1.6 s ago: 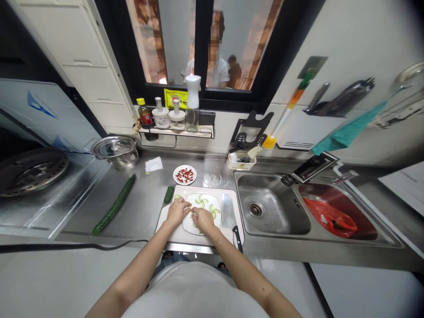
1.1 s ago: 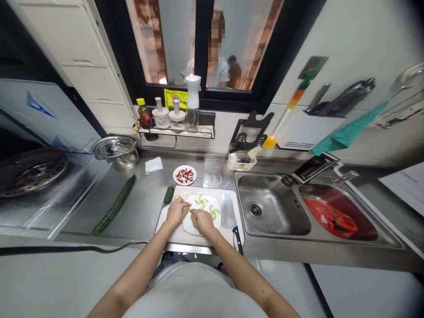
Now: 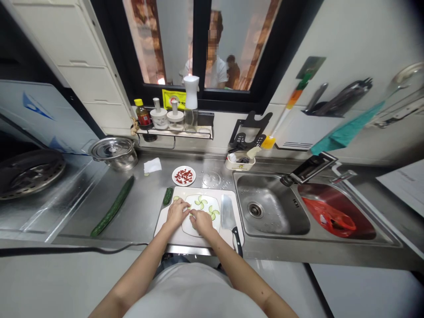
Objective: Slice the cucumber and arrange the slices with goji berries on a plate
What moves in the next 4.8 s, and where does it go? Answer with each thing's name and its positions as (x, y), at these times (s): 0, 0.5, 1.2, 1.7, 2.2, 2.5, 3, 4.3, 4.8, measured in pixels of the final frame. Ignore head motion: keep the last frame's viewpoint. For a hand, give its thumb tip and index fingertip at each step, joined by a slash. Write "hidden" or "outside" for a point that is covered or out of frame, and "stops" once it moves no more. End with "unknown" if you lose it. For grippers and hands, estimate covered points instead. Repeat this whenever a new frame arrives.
thin cucumber slices: (176, 199) (176, 199) (177, 199) (178, 198) (191, 198) (193, 197) (195, 196) (193, 195) (190, 196)
left hand: (189, 209)/(190, 207) (173, 197)/(173, 195) (177, 198)/(176, 196) (177, 196)/(178, 196) (194, 197)/(191, 193) (189, 188)/(192, 192) (193, 192)/(196, 191) (196, 199)/(193, 188) (192, 198)/(189, 191)
right hand: (192, 215)/(191, 213) (205, 205)/(202, 205) (207, 215)/(203, 217) (207, 215)/(204, 217) (199, 199)/(196, 195) (198, 198)/(196, 200) (200, 197)/(198, 199) (197, 202)/(197, 206) (197, 197)/(195, 199)

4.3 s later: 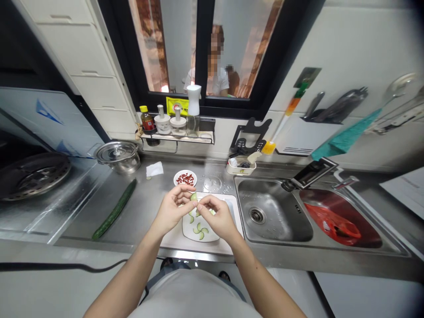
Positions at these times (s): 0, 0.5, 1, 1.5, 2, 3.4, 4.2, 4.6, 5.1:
thin cucumber slices: (194, 198) (191, 199) (191, 208) stops
left hand: (198, 202)/(195, 191) (194, 201)/(190, 194) (191, 210)/(189, 207) (187, 215)/(188, 213) (187, 215)/(188, 214) (187, 219)/(192, 218) stops
right hand: (198, 205)/(198, 209) (198, 201)/(196, 202) (195, 208)/(195, 209) (194, 211)/(192, 212) (194, 211)/(193, 214) (197, 215)/(196, 216) stops

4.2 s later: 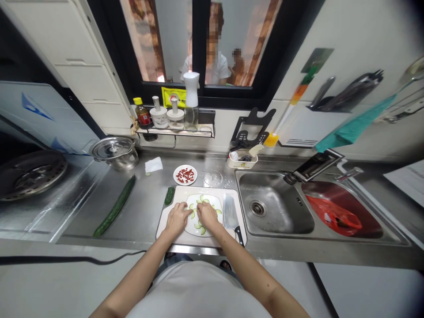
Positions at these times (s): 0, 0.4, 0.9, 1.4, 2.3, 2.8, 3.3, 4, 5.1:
red goji berry: hidden hidden hidden hidden hidden (184, 172) (194, 178) (203, 188) (203, 201)
left hand: (186, 214)/(193, 212) (187, 214)/(193, 213) (189, 213)/(193, 214) (179, 184)/(180, 180) (186, 174)/(185, 172) (185, 172)/(184, 173) (196, 178)/(196, 177) (201, 188)/(202, 186) (201, 199)/(201, 200)
right hand: (199, 209)/(199, 210) (199, 210)/(198, 211) (199, 210)/(198, 211) (203, 208)/(201, 207) (215, 210)/(212, 213) (211, 208)/(209, 211) (205, 191)/(204, 194) (206, 190)/(206, 192) (206, 200)/(205, 203)

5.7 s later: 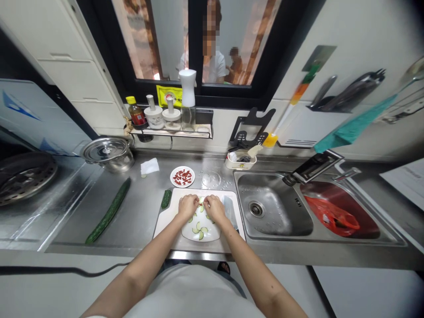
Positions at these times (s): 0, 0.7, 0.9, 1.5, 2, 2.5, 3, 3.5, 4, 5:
red goji berry: hidden hidden hidden hidden hidden hidden hidden hidden (181, 176) (206, 191)
left hand: (197, 202)/(198, 202) (199, 203)/(198, 202) (199, 203)/(198, 202) (190, 194)/(191, 194) (180, 180)/(179, 179) (180, 180)/(180, 180) (180, 180)/(179, 180) (181, 182)/(180, 182) (184, 177)/(181, 177) (208, 196)/(207, 189)
right hand: (205, 202)/(205, 203) (204, 204)/(204, 205) (204, 204)/(204, 205) (206, 203)/(204, 204) (213, 205)/(210, 207) (217, 209)/(213, 211) (216, 208)/(213, 210) (216, 209)/(213, 211) (214, 209)/(211, 210) (210, 195)/(207, 195)

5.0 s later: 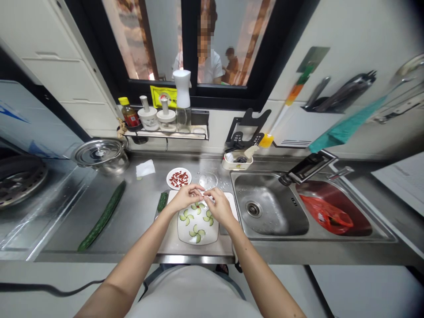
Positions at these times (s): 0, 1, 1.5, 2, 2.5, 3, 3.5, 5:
red goji berry: (202, 193) (208, 217) stops
left hand: (204, 198)/(204, 191) (205, 216)/(205, 215) (207, 215)/(207, 216) (206, 213)/(206, 214) (208, 215)/(207, 215) (210, 215)/(208, 215) (201, 205)/(201, 204) unknown
right hand: (206, 197)/(204, 197) (213, 217)/(212, 219) (212, 216)/(211, 218) (215, 215)/(215, 216) (213, 216)/(213, 217) (214, 215)/(214, 217) (214, 215)/(213, 218) (218, 217)/(216, 220)

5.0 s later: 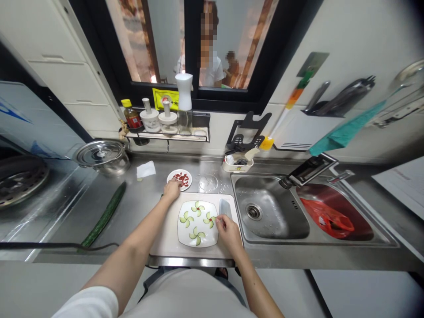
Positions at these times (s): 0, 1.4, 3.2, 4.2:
red goji berry: hidden (183, 183) (207, 205) (203, 215)
red goji berry: hidden hidden (174, 180) (192, 202)
right hand: (218, 219)/(216, 222) (215, 217)/(213, 220) (207, 204)/(207, 208) (204, 213)/(204, 216)

